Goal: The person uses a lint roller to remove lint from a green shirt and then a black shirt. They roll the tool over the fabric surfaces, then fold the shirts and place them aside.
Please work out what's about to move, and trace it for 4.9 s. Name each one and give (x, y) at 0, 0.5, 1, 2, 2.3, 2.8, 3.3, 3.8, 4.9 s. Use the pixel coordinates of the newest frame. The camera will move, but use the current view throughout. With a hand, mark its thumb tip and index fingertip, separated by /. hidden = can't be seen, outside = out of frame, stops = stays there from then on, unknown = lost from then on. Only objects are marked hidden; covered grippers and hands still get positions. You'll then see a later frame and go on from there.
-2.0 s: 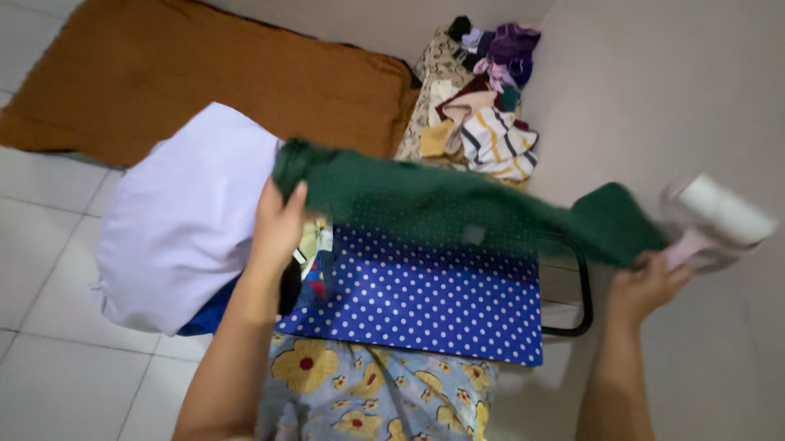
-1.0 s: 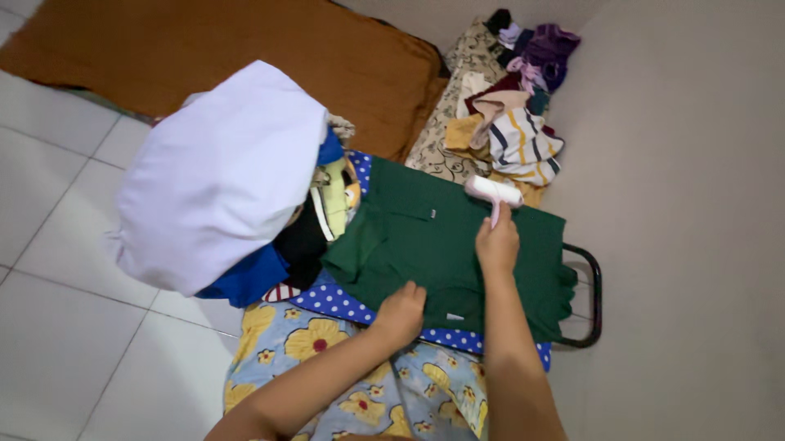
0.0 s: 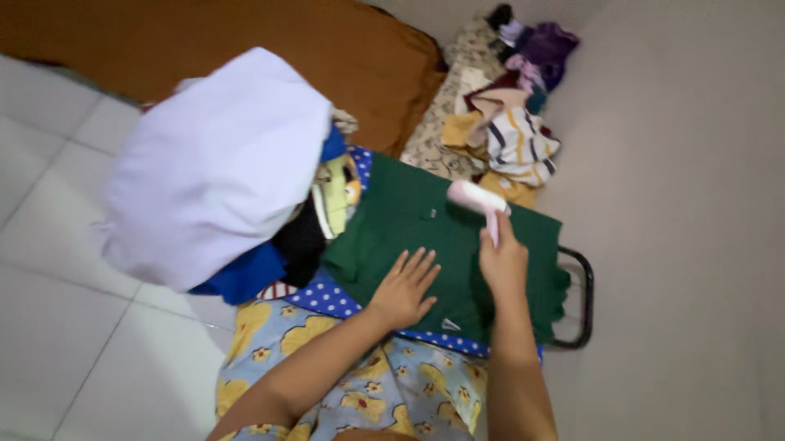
dark green shirt: (451, 245) (451, 245) (451, 245) (450, 245) (449, 263) (450, 280) (440, 279) (452, 275) (451, 276)
pink lint roller: (481, 202) (447, 239) (535, 294) (603, 324) (577, 300) (546, 272) (520, 229) (617, 302) (553, 214)
left hand: (434, 302)/(436, 265) (423, 290)/(405, 245) (426, 290)/(415, 252) (455, 275)/(469, 266) (437, 326)/(456, 314) (446, 283)/(447, 269) (388, 258)/(392, 238) (358, 300)/(356, 264) (407, 252)/(382, 216)
right hand: (485, 230)/(498, 211) (445, 275)/(458, 249) (555, 340)/(529, 341) (602, 381)/(586, 383) (588, 358)/(567, 358) (530, 317)/(559, 302) (490, 269)/(508, 262) (557, 318)/(571, 323) (526, 252)/(543, 245)

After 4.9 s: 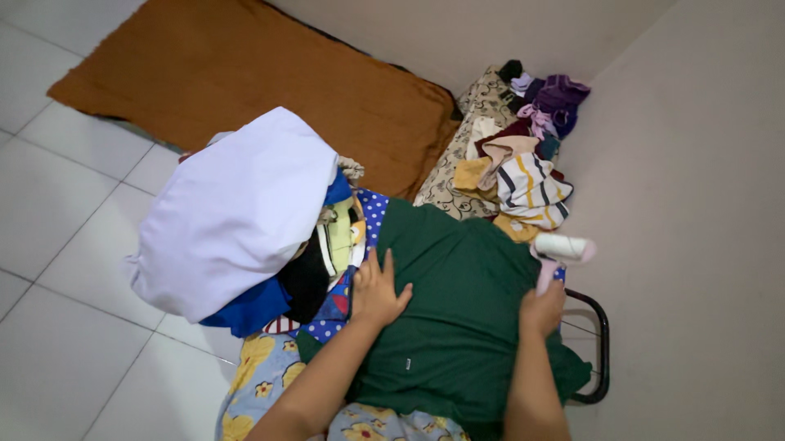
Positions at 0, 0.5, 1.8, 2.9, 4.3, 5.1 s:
pink lint roller: (561, 252) (600, 322) (571, 293) (403, 238) (545, 308) (529, 306)
left hand: (409, 286)/(386, 250) (391, 345)/(371, 294) (402, 257)/(387, 233) (391, 287)/(377, 258) (478, 276)/(482, 264) (490, 255)/(485, 243)
right hand: (534, 290)/(552, 283) (571, 360)/(590, 359) (609, 301)/(617, 297) (442, 258)/(441, 243) (510, 330)/(519, 331) (497, 331)/(511, 337)

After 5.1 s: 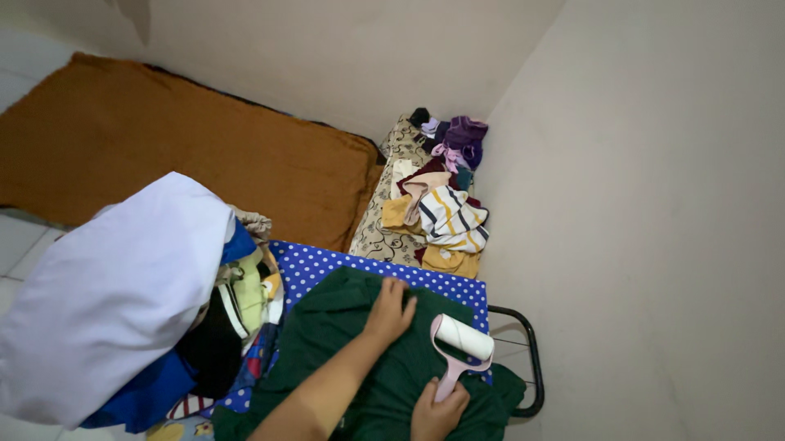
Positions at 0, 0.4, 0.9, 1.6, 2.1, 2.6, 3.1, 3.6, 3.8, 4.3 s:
dark green shirt: (386, 358) (380, 369) (371, 374) (371, 387) (371, 387) (371, 387) (371, 387) (384, 393) (381, 404) (370, 365)
pink lint roller: (462, 344) (457, 342) (469, 351) (421, 344) (450, 283) (405, 296) (482, 293) (506, 290) (551, 297) (473, 283)
left hand: (413, 300)/(406, 289) (337, 296)/(324, 271) (352, 379)/(323, 323) (391, 380)/(364, 318) (387, 390)/(356, 317) (384, 390)/(350, 319) (338, 339)/(327, 316) (321, 336)/(317, 316) (286, 359)/(297, 340) (328, 306)/(322, 289)
right hand: (435, 379)/(450, 382) (435, 382)/(452, 383) (440, 384)/(454, 385) (418, 380)/(429, 359) (448, 315)/(463, 296) (406, 327)/(413, 306) (462, 323)/(479, 327) (476, 327)/(496, 330) (513, 332)/(537, 339) (464, 326)/(474, 330)

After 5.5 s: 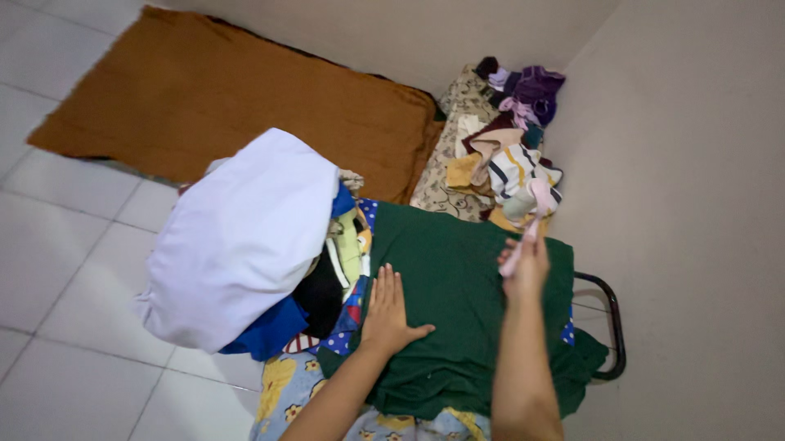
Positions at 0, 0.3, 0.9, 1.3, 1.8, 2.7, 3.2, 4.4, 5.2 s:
dark green shirt: (460, 306) (460, 306) (460, 306) (460, 306) (460, 306) (458, 319) (463, 325) (459, 285) (459, 285)
pink lint roller: (540, 205) (496, 308) (480, 211) (447, 270) (402, 226) (575, 321) (641, 331) (590, 334) (514, 185)
left hand: (433, 329)/(393, 271) (430, 331)/(392, 273) (429, 331)/(392, 274) (404, 302)/(390, 274) (398, 298)/(383, 273) (398, 320)/(378, 289) (385, 349)/(374, 353) (388, 333)/(391, 313) (440, 311)/(416, 271)
right hand: (528, 234)/(525, 227) (515, 342)/(521, 320) (488, 223)/(497, 211) (462, 307)/(467, 282) (412, 254)/(414, 235) (549, 354)/(571, 352) (601, 368)/(608, 362) (587, 375)/(580, 378) (513, 214)/(506, 220)

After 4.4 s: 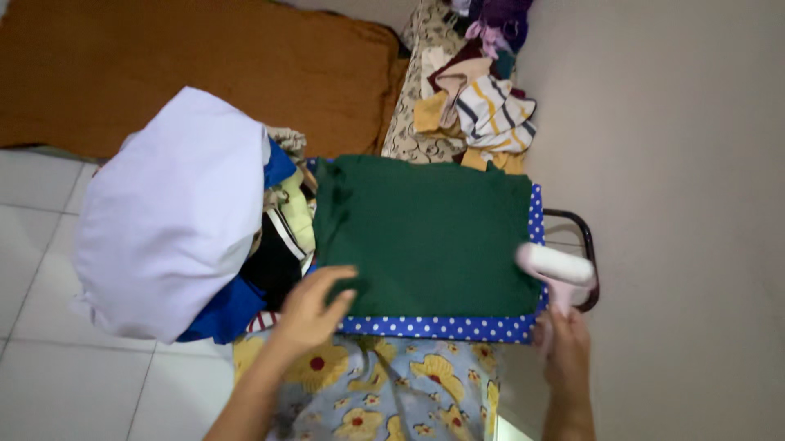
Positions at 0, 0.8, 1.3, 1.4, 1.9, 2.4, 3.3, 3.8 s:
pink lint roller: (557, 269) (471, 124) (371, 179) (380, 193) (488, 301) (402, 287) (520, 247) (392, 253)
left hand: (347, 296)/(348, 275) (404, 266)/(375, 229) (342, 205)/(341, 192) (346, 205)/(345, 193) (366, 209)/(355, 200) (334, 270)/(338, 242) (369, 276)/(345, 240) (351, 280)/(326, 246)
right hand: (555, 309)/(549, 313) (472, 156)/(467, 163) (385, 204)/(384, 185) (394, 222)/(393, 199) (522, 320)/(532, 292) (446, 281)/(442, 274) (567, 259)/(570, 257) (435, 247)/(434, 247)

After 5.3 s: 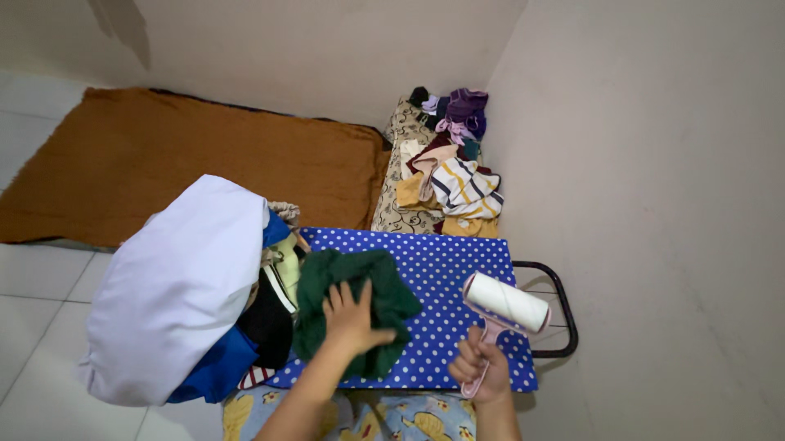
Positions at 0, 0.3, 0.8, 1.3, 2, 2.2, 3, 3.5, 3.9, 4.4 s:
dark green shirt: (353, 306) (349, 307) (504, 151) (456, 199) stops
pink lint roller: (505, 307) (507, 321) (511, 329) (469, 315) (430, 294) (433, 296) (429, 291) (389, 260) (318, 227) (333, 233)
white garment: (175, 292) (175, 292) (175, 292) (175, 292) (176, 273) (168, 271) (180, 292) (189, 287) (191, 283) (188, 292)
blue garment: (221, 369) (221, 369) (221, 369) (221, 369) (221, 369) (221, 369) (221, 369) (221, 369) (255, 247) (247, 254)
black shirt: (267, 325) (267, 325) (267, 325) (267, 325) (267, 325) (267, 325) (267, 325) (267, 325) (272, 318) (281, 312)
left hand: (389, 338)/(367, 279) (362, 319)/(369, 300) (527, 159)/(525, 115) (377, 283)/(379, 277) (145, 305)/(146, 303) (121, 275)/(126, 271) (268, 270)/(202, 261) (280, 272)/(215, 262) (259, 275)/(224, 262) (235, 277)/(216, 271)
right hand: (483, 344)/(482, 354) (486, 357)/(486, 366) (485, 366)/(487, 373) (457, 358)/(458, 366) (423, 334)/(427, 343) (426, 335)/(429, 344) (424, 330)/(429, 338) (369, 302)/(376, 303) (296, 278)/(312, 271) (327, 279)/(338, 278)

